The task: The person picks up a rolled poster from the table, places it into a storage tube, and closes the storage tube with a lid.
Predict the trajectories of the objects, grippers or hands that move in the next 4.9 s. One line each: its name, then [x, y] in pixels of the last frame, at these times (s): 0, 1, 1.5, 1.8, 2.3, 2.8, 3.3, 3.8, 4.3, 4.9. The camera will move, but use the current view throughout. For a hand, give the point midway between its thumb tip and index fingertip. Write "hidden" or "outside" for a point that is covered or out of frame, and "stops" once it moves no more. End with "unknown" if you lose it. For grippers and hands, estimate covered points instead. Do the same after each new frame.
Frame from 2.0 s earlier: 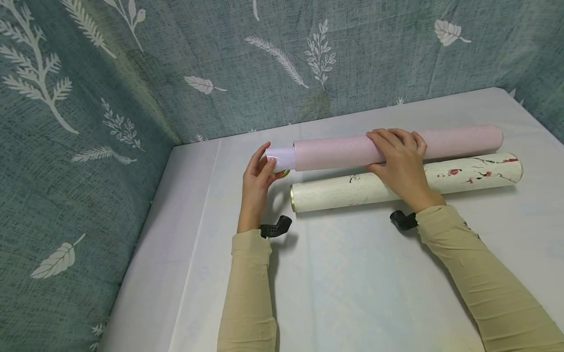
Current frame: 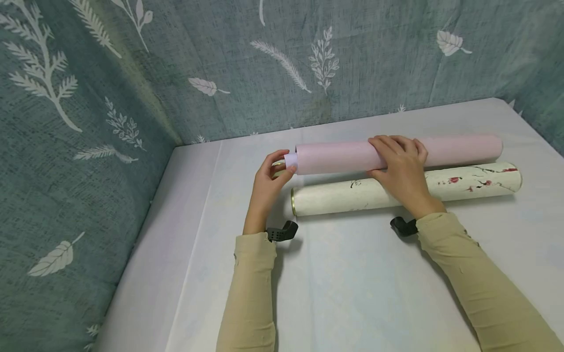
round gold tube lid: [279, 169] [279, 169] [279, 169] [279, 169] [279, 169] [279, 169] [279, 169] [279, 169] [281, 171] [286, 185]
left hand: [284, 159] [288, 159] [290, 159] [291, 158] [289, 159] [276, 160] [274, 171] [280, 180] [279, 179] [279, 191]

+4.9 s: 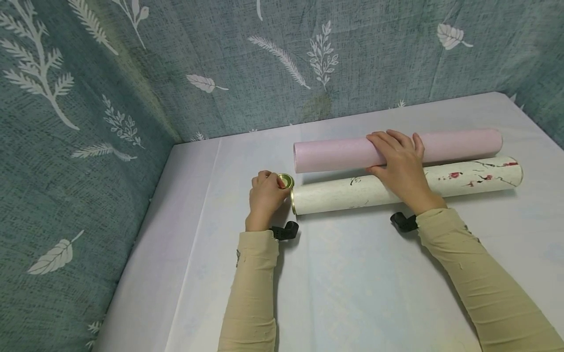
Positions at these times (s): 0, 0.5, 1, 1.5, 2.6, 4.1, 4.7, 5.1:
round gold tube lid: [285, 182] [282, 179] [278, 177] [275, 176] [276, 171] [292, 163] stops
left hand: [278, 188] [277, 178] [274, 173] [273, 176] [272, 165] [288, 154] stops

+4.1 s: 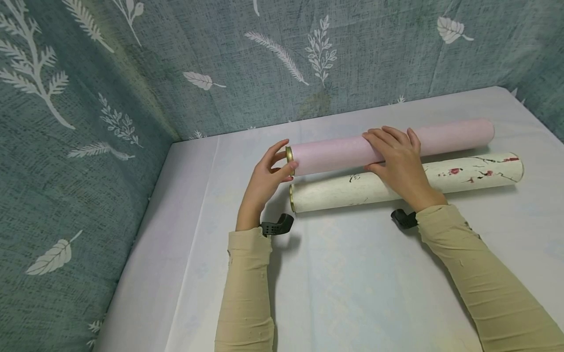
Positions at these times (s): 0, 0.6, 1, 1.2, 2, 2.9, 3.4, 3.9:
pink storage tube: hidden hidden [392, 146] [392, 146] [393, 145] [376, 146] stops
round gold tube lid: [290, 160] [290, 159] [291, 159] [291, 159] [292, 159] [277, 160] stops
left hand: [286, 152] [288, 152] [289, 153] [289, 153] [292, 153] [278, 164] [276, 165] unknown

